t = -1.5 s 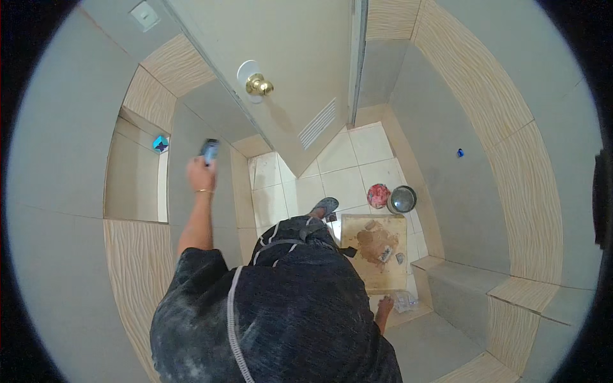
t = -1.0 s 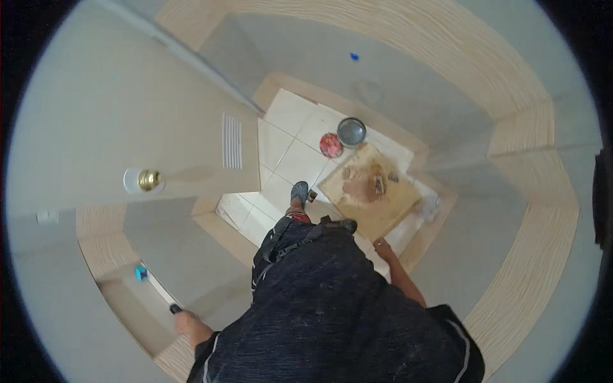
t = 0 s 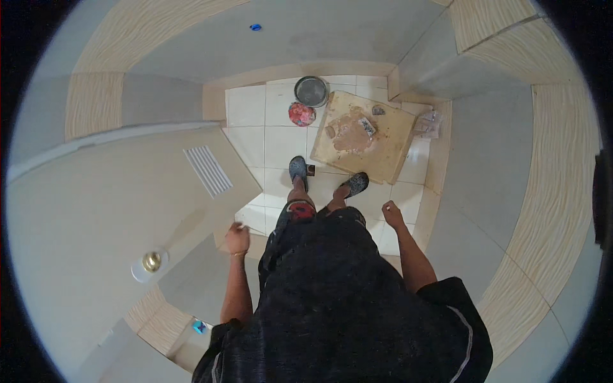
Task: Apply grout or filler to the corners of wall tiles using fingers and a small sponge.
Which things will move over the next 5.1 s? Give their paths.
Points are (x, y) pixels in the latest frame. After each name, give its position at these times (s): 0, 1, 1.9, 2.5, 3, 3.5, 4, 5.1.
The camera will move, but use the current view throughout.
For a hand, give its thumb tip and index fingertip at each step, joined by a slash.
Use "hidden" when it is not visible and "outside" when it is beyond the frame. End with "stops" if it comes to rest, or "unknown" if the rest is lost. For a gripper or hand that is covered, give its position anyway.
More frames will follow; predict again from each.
small grout-covered sponge: (330, 131) (333, 136) (362, 130) (344, 133) (366, 129) (444, 345) outside (439, 319)
left hand: (245, 227)/(240, 224) (307, 160)/(306, 163) (311, 161)/(311, 163) (315, 165)/(315, 168) (312, 160)/(313, 162) (333, 129)/(331, 130) (435, 240)/(445, 243) (441, 234)/(439, 234)
right hand: (382, 206)/(384, 205) (320, 143)/(321, 148) (363, 147)/(368, 146) (345, 143)/(350, 138) (366, 146)/(366, 144) (431, 307)/(433, 301) (412, 345)/(414, 340) (420, 304)/(419, 299)

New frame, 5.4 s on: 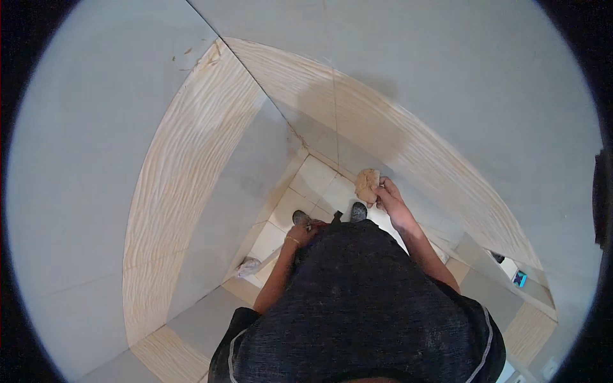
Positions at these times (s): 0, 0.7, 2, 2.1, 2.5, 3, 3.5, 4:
small grout-covered sponge: (368, 185) (351, 192) (327, 164) (328, 164) (328, 164) (333, 163) stops
left hand: (314, 227)/(309, 215) (316, 277)/(324, 258) (312, 172)/(305, 164) (314, 172)/(306, 164) (319, 174)/(318, 167) (309, 164)/(304, 159) (311, 151)/(301, 153) (312, 146)/(302, 151)
right hand: (375, 184)/(371, 185) (355, 196)/(353, 191) (329, 166)/(329, 162) (329, 167)/(329, 163) (329, 165)/(330, 163) (333, 164)/(334, 160) (336, 165)/(338, 156) (335, 166)/(338, 157)

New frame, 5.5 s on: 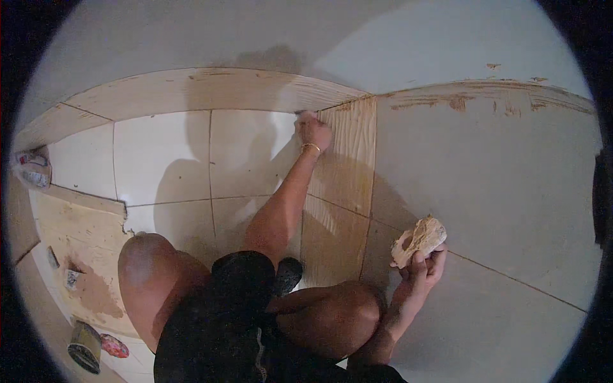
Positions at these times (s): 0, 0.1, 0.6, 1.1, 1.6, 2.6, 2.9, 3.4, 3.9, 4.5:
left hand: (320, 126)/(315, 113) (306, 127)/(303, 114) (317, 131)/(313, 116) (310, 132)/(307, 118) (310, 142)/(304, 128) (355, 127)/(352, 116) (332, 121)/(326, 117) (350, 126)/(344, 110) (348, 118)/(339, 105) (397, 111)/(386, 94)

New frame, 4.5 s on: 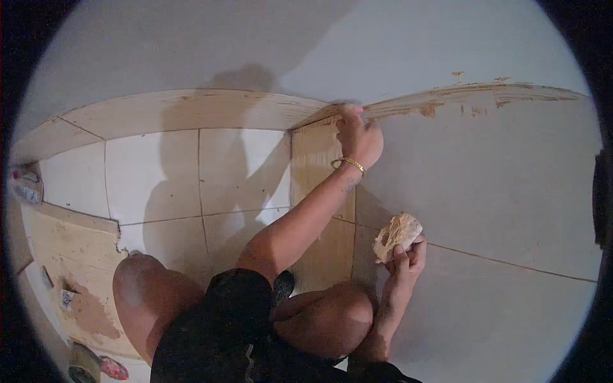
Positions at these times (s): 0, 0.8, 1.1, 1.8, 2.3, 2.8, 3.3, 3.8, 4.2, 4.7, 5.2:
small grout-covered sponge: (397, 237) (391, 234) (392, 234) (380, 233) (386, 233) (384, 230) (385, 229) (389, 229) (395, 235) (389, 233) (383, 231)
left hand: (369, 123)/(358, 109) (337, 135)/(337, 118) (342, 132)/(339, 111) (366, 210)/(391, 182) (356, 206)/(388, 202) (357, 220)/(399, 208) (342, 164)/(357, 128) (356, 119)/(329, 96) (409, 101)/(392, 71) (393, 109)/(377, 87) (459, 77)/(485, 70)
right hand: (399, 243)/(402, 232) (394, 241)/(399, 231) (393, 242)/(398, 231) (387, 239)/(384, 227) (398, 243)/(384, 222) (386, 237)/(391, 226) (387, 236)/(391, 229) (391, 238)/(395, 228) (393, 244)/(398, 231) (389, 241)/(397, 230) (381, 241)/(387, 228)

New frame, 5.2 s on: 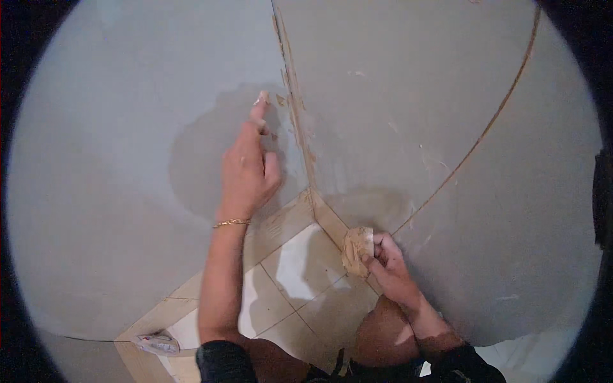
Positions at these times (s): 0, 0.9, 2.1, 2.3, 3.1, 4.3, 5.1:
left hand: (258, 154)/(255, 130) (292, 154)/(296, 132) (279, 75)/(278, 40) (288, 113)/(289, 94) (294, 104)/(293, 75) (303, 165)/(303, 153) (328, 185)/(319, 156)

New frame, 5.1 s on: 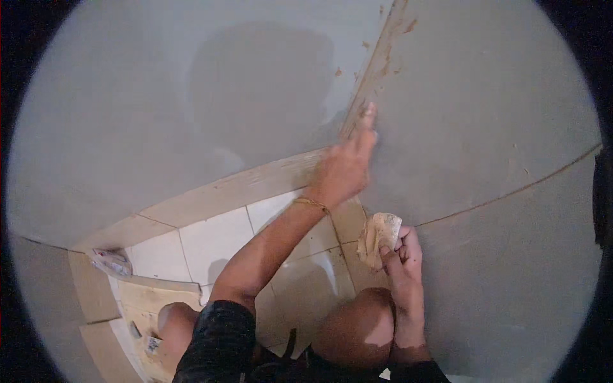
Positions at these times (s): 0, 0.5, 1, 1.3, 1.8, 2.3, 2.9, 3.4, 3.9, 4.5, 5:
small grout-covered sponge: (379, 239) (390, 240) (388, 239) (395, 238) (395, 238) (390, 240) (379, 234) (371, 237) (366, 242) (367, 246) (374, 229)
left hand: (359, 154)/(366, 119) (356, 151)/(362, 107) (336, 168)/(340, 148) (356, 160)/(359, 147) (351, 180)/(357, 152) (352, 166)/(359, 149) (340, 125)/(342, 116) (348, 118)/(349, 106) (358, 90)/(359, 72) (322, 171)/(328, 159) (323, 176)/(339, 165)
right hand: (381, 246)/(384, 236) (394, 244)/(395, 234) (395, 241)/(397, 232) (400, 242)/(403, 230) (399, 240)/(402, 229) (395, 243)/(400, 231) (383, 250)/(388, 235) (377, 250)/(381, 238) (373, 252)/(379, 242) (370, 254)/(376, 241) (381, 237)/(386, 221)

